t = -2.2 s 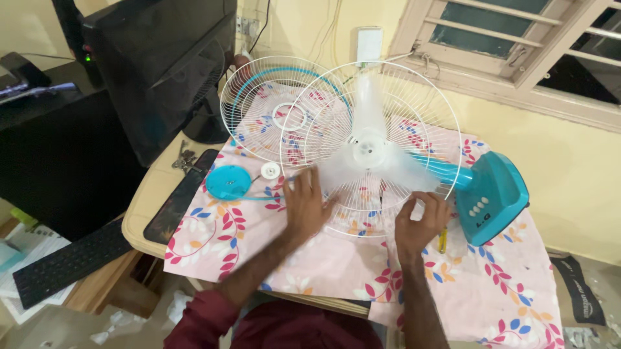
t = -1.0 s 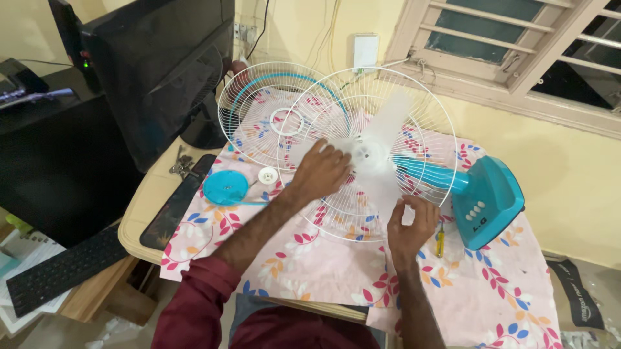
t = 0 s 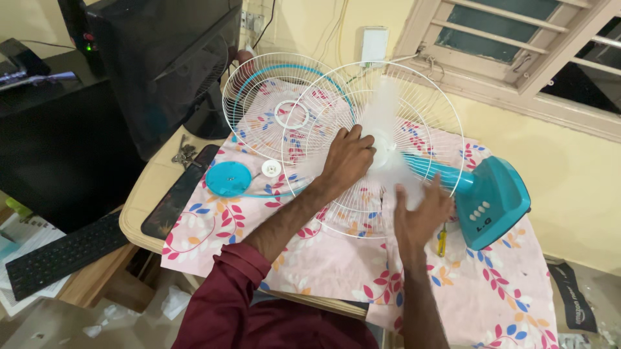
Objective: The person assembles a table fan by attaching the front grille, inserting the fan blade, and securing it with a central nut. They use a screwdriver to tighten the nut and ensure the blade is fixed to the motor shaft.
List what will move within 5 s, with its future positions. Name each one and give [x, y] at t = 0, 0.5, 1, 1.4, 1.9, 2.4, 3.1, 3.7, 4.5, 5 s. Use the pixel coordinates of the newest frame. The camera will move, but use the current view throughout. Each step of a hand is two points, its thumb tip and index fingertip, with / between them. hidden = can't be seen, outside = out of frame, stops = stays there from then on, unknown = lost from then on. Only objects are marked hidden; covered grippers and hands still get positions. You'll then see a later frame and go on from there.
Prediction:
round white plastic blade nut: [272, 169] [272, 169] [272, 169] [272, 169] [272, 169] [274, 169] [366, 173] [362, 180] [382, 158] [383, 150]
left hand: [370, 153]/[367, 157] [375, 153]/[368, 155] [372, 155]/[371, 154] [371, 157]/[375, 155] [311, 144]/[315, 130] [271, 171]/[261, 142] [354, 186]/[367, 171] [351, 196]/[358, 186] [350, 185]/[357, 168] [350, 185]/[358, 170]
right hand: [400, 188]/[433, 176] [389, 197]/[421, 183] [389, 206]/[403, 195] [377, 205]/[395, 186] [393, 206]/[397, 197] [393, 208]/[395, 201] [390, 207]/[396, 197] [366, 185]/[365, 184] [390, 164]/[395, 155] [382, 159]/[392, 146]

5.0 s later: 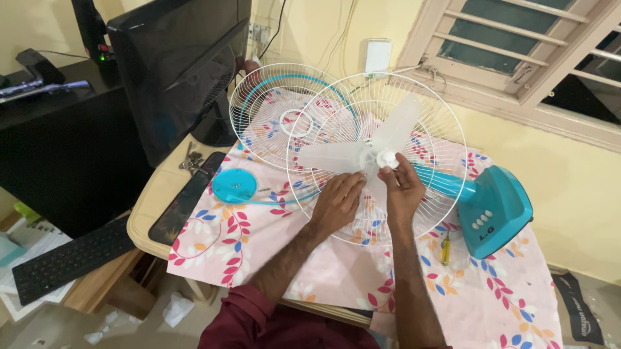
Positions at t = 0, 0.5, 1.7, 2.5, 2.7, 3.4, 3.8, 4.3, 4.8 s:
round white plastic blade nut: [387, 159] [381, 160] [399, 151] [385, 156] [376, 158] stops
right hand: [386, 168]/[396, 155] [373, 167]/[390, 158] [402, 158]/[403, 145] [392, 161]/[392, 145] [384, 166]/[381, 149] [374, 167]/[378, 153] [368, 165]/[384, 159] [373, 169]/[384, 160] [376, 169]/[377, 153]

